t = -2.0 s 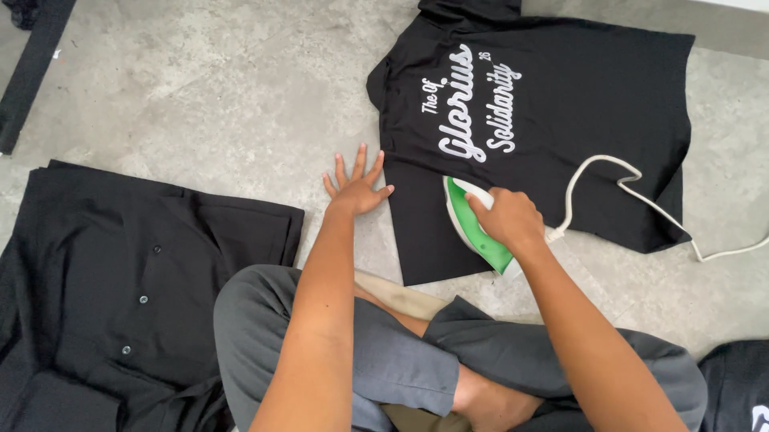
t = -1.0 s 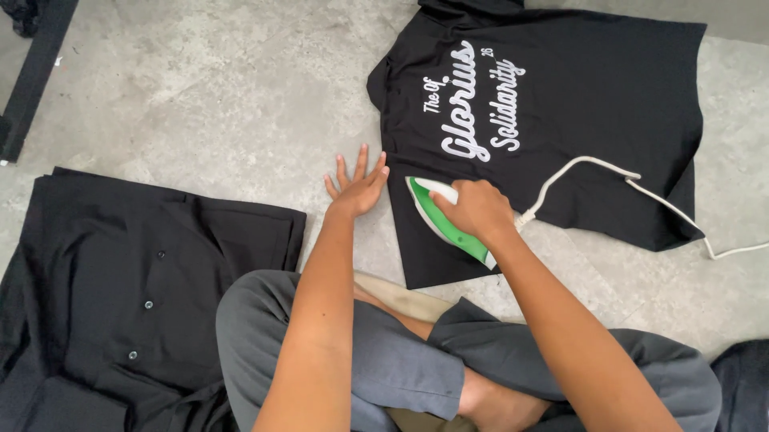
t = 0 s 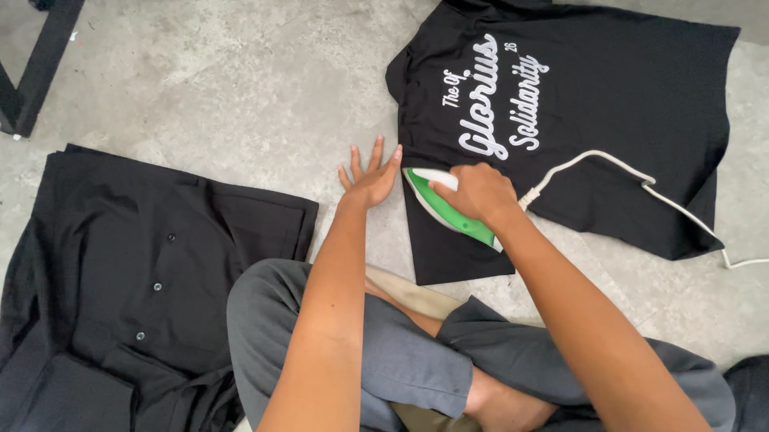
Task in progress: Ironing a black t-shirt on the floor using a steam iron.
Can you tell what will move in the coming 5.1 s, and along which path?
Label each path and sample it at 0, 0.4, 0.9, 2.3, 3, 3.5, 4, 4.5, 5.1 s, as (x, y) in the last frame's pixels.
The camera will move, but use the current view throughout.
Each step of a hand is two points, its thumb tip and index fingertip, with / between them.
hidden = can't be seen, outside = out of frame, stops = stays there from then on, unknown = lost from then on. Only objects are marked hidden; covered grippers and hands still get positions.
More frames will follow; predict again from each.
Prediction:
green and white steam iron: (453, 206) (465, 239) (468, 248) (468, 272) (688, 210) outside outside outside outside
right hand: (431, 186)/(454, 186) (447, 237)/(464, 226) (455, 249)/(471, 239) (449, 276)/(465, 267) (747, 197)/(715, 226) outside outside outside outside

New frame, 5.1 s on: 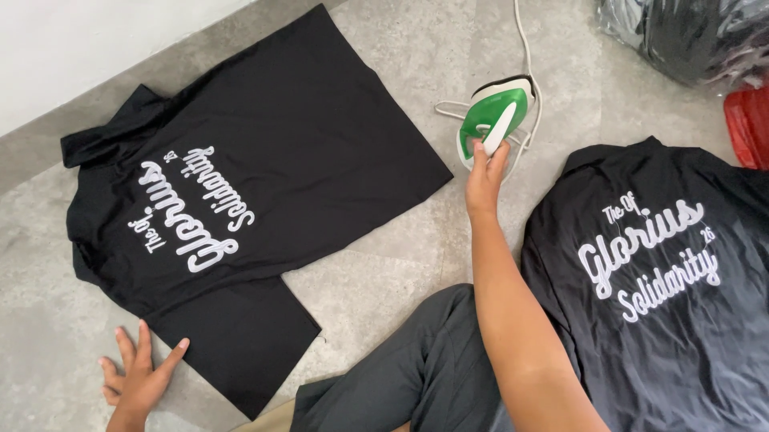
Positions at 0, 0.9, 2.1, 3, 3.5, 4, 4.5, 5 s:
green and white steam iron: (494, 119) (456, 124) stops
black t-shirt with white lettering: (244, 184) (243, 168) (243, 199) (240, 200) (233, 199) (240, 190) (240, 193) (238, 196)
left hand: (185, 343)/(141, 330) (268, 365)/(256, 334) (224, 421)/(224, 411) (191, 413)/(190, 408) (127, 354)/(132, 347) (131, 339)/(116, 337) (160, 362)/(154, 360) (145, 371)/(123, 343)
right hand: (479, 147)/(484, 140) (399, 170)/(405, 154) (422, 214)/(413, 212) (341, 250)/(330, 234) (240, 344)/(216, 318) (236, 283)/(235, 270) (230, 322)/(224, 319) (232, 315)/(221, 303)

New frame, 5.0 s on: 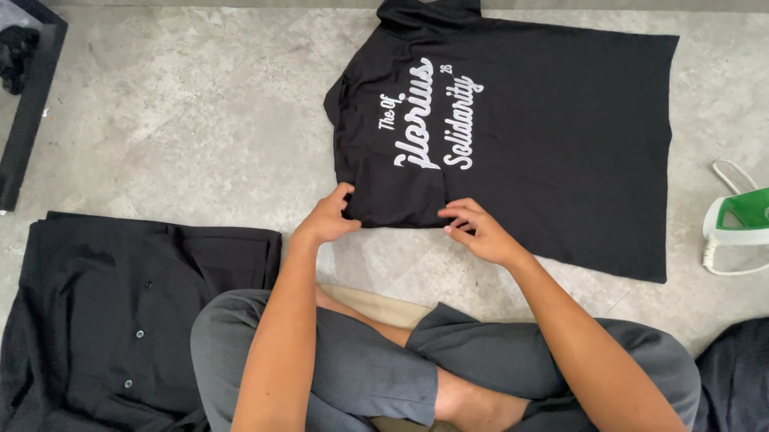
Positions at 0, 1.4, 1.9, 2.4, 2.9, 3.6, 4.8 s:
black t-shirt with white lettering: (499, 139) (483, 144) (481, 145) (486, 163) (481, 167) (513, 170) (507, 185)
left hand: (362, 224)/(354, 191) (467, 252)/(477, 247) (423, 231)/(431, 219) (393, 209)/(402, 205) (427, 231)/(427, 216) (454, 259)/(467, 252) (440, 283)/(465, 240)
right hand: (447, 232)/(440, 216) (593, 172)/(595, 151) (591, 154)/(588, 134) (588, 198)/(592, 172) (555, 187)/(555, 168) (541, 148)/(540, 128) (594, 165)/(613, 147)

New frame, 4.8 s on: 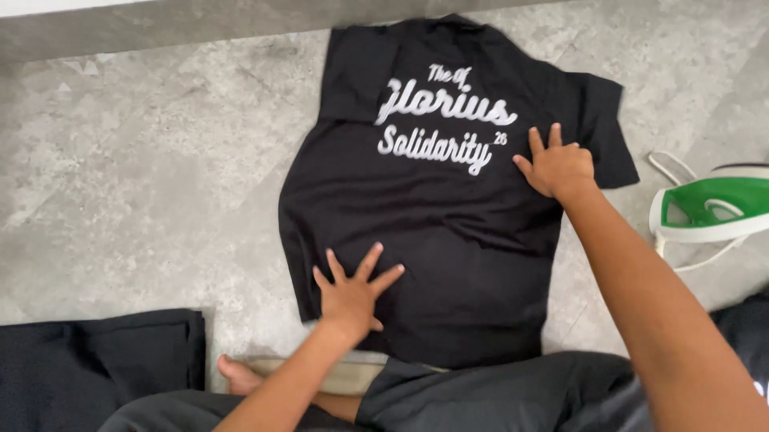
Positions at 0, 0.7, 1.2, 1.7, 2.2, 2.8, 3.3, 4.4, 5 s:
black t-shirt with white lettering: (433, 198) (407, 209) (412, 195) (395, 195) (396, 192) (409, 196) (416, 203) (407, 190) (408, 182)
left hand: (376, 329)/(397, 271) (368, 270)/(322, 235) (290, 264)/(282, 216) (332, 278)/(312, 224) (330, 277)/(312, 225) (341, 293)/(326, 255) (324, 258)/(297, 222) (308, 132)/(284, 107) (335, 162)/(307, 139)
right hand: (519, 158)/(536, 133) (502, 208)/(509, 194) (514, 216)/(535, 192) (517, 221)/(527, 184) (546, 280)/(581, 303) (586, 245)/(609, 246) (516, 212)/(532, 182) (506, 180)/(523, 151) (490, 186)/(512, 152)

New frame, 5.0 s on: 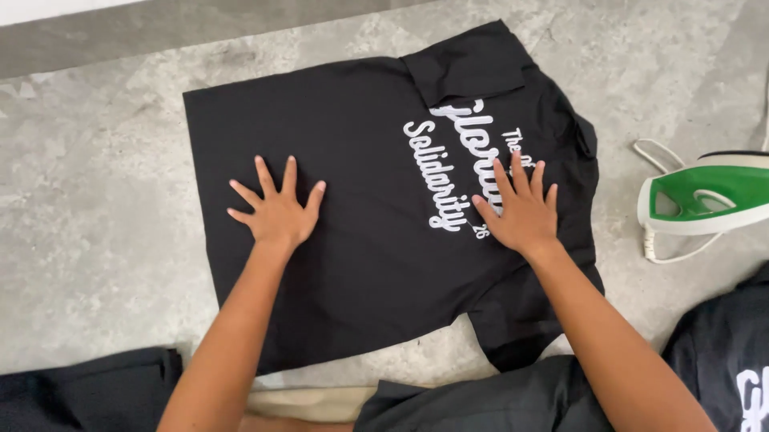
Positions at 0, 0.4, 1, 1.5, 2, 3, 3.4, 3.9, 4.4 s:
black t-shirt with white lettering: (394, 202) (391, 194) (392, 177) (382, 189) (381, 179) (388, 179) (383, 168) (391, 172) (384, 172)
left hand: (318, 186)/(289, 164) (309, 179)/(279, 159) (335, 210)/(305, 182) (450, 308)/(429, 275) (352, 243)/(321, 219) (477, 322)/(484, 299) (468, 333)/(463, 332) (489, 299)/(473, 258) (484, 321)/(478, 272)
right hand: (476, 201)/(496, 165) (480, 211)/(492, 170) (483, 204)/(486, 176) (532, 227)/(547, 194) (471, 219)/(482, 186) (564, 250)/(558, 236) (559, 278)/(567, 274) (525, 222)/(538, 193) (506, 214)/(540, 186)

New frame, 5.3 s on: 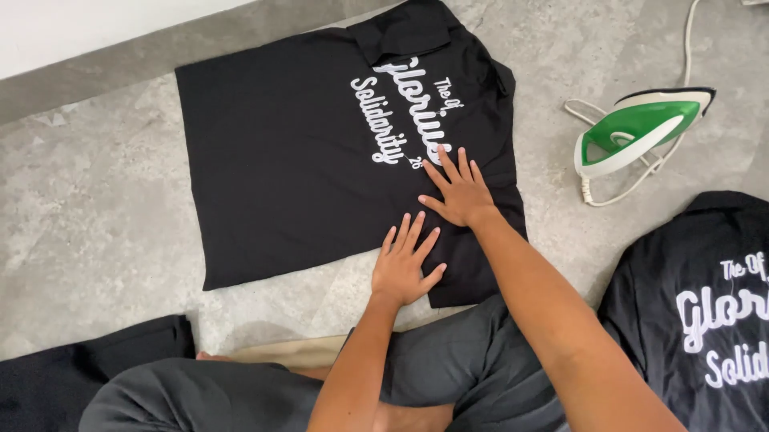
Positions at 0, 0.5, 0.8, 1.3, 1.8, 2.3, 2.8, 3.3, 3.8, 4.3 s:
green and white steam iron: (638, 131) (638, 131) (638, 131) (645, 134) (534, 139) (426, 173) (373, 187) (274, 227) (239, 239) (236, 240)
left hand: (443, 268)/(437, 230) (493, 223)/(490, 201) (581, 195)/(591, 148) (544, 212)/(552, 186) (464, 257)/(457, 209) (458, 268)/(455, 228) (200, 294)/(210, 266) (184, 289)/(193, 270) (176, 292)/(187, 273) (181, 296)/(188, 273)
right hand: (420, 197)/(427, 165) (533, 171)/(540, 191) (589, 157)/(617, 164) (610, 152)/(623, 147) (540, 145)/(557, 123) (417, 161)/(423, 147) (354, 196)/(357, 185) (257, 239)/(258, 227) (219, 248)/(226, 234) (213, 237)/(223, 224)

